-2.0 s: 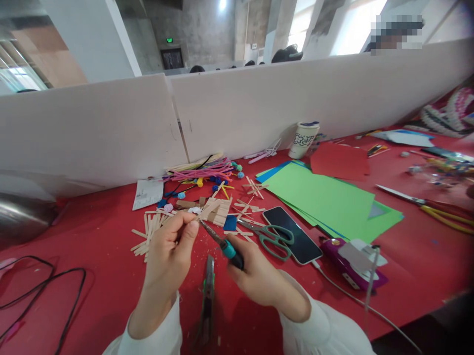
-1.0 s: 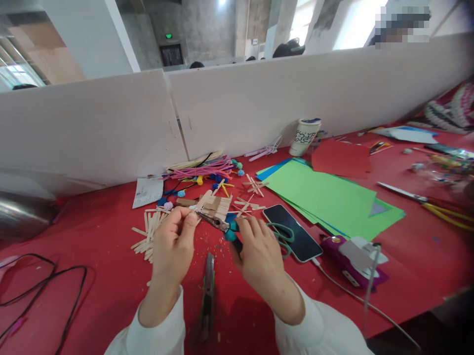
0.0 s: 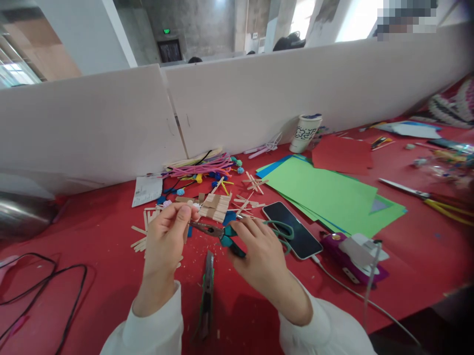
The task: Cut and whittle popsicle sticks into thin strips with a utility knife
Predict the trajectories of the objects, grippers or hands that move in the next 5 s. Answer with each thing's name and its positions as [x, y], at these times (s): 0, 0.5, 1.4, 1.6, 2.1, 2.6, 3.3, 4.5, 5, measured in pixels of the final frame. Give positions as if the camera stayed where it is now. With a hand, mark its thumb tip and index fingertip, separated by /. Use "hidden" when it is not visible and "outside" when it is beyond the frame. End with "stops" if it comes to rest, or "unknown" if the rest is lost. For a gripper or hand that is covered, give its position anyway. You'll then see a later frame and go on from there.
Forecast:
teal-handled pliers: [225, 237] [231, 236] [258, 255] [255, 253] [246, 267] [249, 266] [249, 272] [242, 268] [252, 240]
notched popsicle stick: [192, 211] [175, 216] [180, 223] [180, 225] [211, 227] [199, 225] [207, 207] [206, 219] [188, 203]
left hand: [189, 206]/[193, 213] [169, 200]/[171, 203] [173, 206]/[176, 210] [173, 205]/[177, 211] [213, 218]/[214, 225] [205, 207]/[204, 215] [209, 214]/[207, 210] [202, 222]/[212, 211] [189, 214]/[192, 205]
right hand: [235, 242]/[228, 229] [231, 252]/[228, 248] [258, 260]/[259, 251] [251, 263]/[253, 262] [234, 288]/[229, 265] [243, 276]/[241, 263] [264, 290]/[240, 280] [237, 290]/[241, 278] [237, 266]/[239, 251]

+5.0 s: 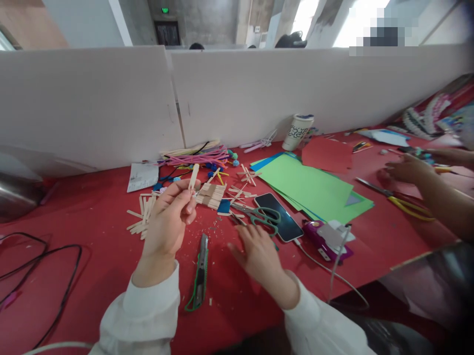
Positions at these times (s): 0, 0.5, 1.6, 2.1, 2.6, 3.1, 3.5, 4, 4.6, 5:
notched popsicle stick: [193, 182] [191, 184] [216, 249] [224, 250] stops
green utility knife: [200, 273] [227, 241] [242, 262] [241, 273] [240, 272] [232, 261] stops
left hand: [193, 192]/[196, 185] [194, 193]/[193, 190] [215, 253]/[216, 254] [219, 255]/[219, 259] stops
right hand: [230, 246]/[231, 234] [224, 240]/[218, 229] [243, 272]/[238, 253] [247, 282]/[237, 257] [248, 283]/[237, 259] [259, 292]/[235, 262] [255, 289]/[234, 257] [253, 286]/[236, 260] stops

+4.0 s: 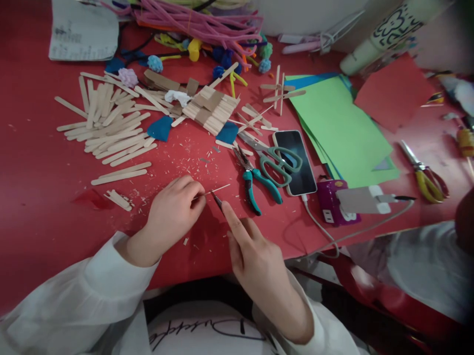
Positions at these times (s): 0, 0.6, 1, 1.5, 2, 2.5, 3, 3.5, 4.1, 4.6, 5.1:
notched popsicle stick: [212, 191] [214, 189] [215, 190] [215, 191] [214, 190] [215, 191] [215, 190] [216, 191] [215, 190] [229, 209] [217, 190]
green utility knife: [220, 205] [221, 204] [220, 204] [222, 204] [220, 204] [218, 201] [216, 198] [218, 202] [222, 207] [263, 195] [245, 198]
left hand: [199, 194]/[200, 200] [204, 192]/[205, 196] [205, 193]/[205, 199] [205, 193]/[205, 199] [204, 193]/[205, 198] [204, 191]/[205, 198] [205, 192]/[205, 202] [205, 191]/[205, 201] [205, 192]/[205, 198] [219, 209]/[215, 212] [230, 211]/[223, 212]
right hand: [239, 235]/[224, 204] [239, 234]/[225, 204] [239, 234]/[225, 203] [240, 235]/[226, 204] [240, 235]/[225, 205] [238, 233]/[223, 202] [237, 235]/[224, 204] [238, 237]/[224, 205] [238, 234]/[227, 204] [245, 206]/[252, 196] [225, 215]/[238, 198]

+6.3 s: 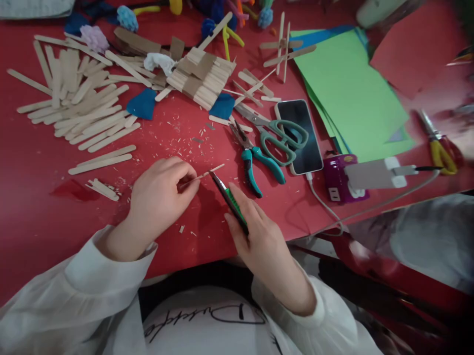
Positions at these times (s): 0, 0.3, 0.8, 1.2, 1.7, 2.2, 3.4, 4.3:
green utility knife: [230, 202] [234, 200] [233, 204] [231, 201] [230, 204] [224, 203] [214, 190] [223, 203]
right hand: [232, 216]/[230, 185] [235, 212]/[234, 183] [237, 215]/[229, 187] [235, 212]/[226, 185] [235, 215]/[226, 187] [229, 213]/[219, 185] [234, 218]/[221, 188] [231, 220]/[226, 192]

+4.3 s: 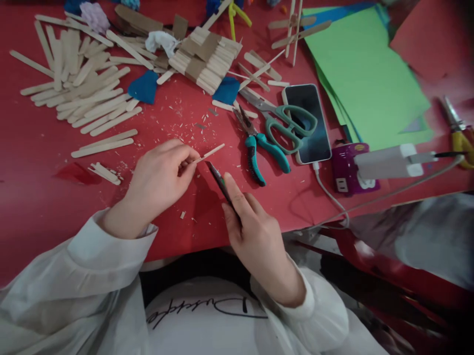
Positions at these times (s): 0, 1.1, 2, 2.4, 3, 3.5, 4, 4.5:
notched popsicle stick: [206, 156] [211, 142] [194, 130] [198, 107] [200, 117] [203, 119] [183, 114] [196, 117]
green utility knife: [224, 188] [229, 186] [246, 98] [235, 78] [224, 88] [231, 86] [239, 84] [241, 77]
left hand: [195, 162]/[197, 165] [199, 154]/[194, 159] [210, 156]/[190, 160] [219, 131]/[191, 138] [206, 136]/[185, 140] [204, 144]/[191, 142] [179, 112]/[176, 116] [182, 130]/[195, 129]
right hand: [232, 206]/[227, 177] [228, 204]/[228, 163] [216, 139]/[231, 122] [207, 113]/[222, 93] [200, 123]/[216, 105] [205, 105]/[222, 101] [211, 106]/[229, 99] [207, 114]/[225, 93]

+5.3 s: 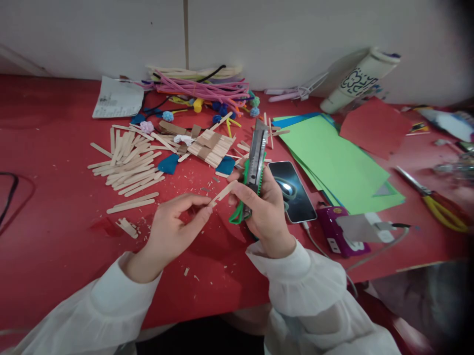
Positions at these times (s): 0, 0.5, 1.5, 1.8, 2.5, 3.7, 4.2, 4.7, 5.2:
notched popsicle stick: [218, 198] [213, 199] [190, 200] [192, 203] [194, 199] [187, 201] [177, 199] [180, 198] [182, 190]
green utility knife: [254, 170] [233, 177] [223, 234] [220, 238] [205, 220] [225, 209] [229, 241] stops
left hand: [208, 207]/[212, 205] [211, 208]/[211, 206] [187, 189]/[195, 177] [191, 193]/[202, 181] [194, 190]/[204, 180] [183, 182]/[187, 171] [171, 175]/[176, 169] [176, 179]/[177, 168] [183, 184]/[179, 168]
right hand: [233, 185]/[243, 171] [218, 195]/[224, 181] [225, 247]/[218, 220] [223, 252]/[217, 221] [218, 249]/[210, 217] [230, 223]/[228, 201] [196, 204]/[198, 206] [192, 206]/[189, 196] [190, 209]/[193, 209]

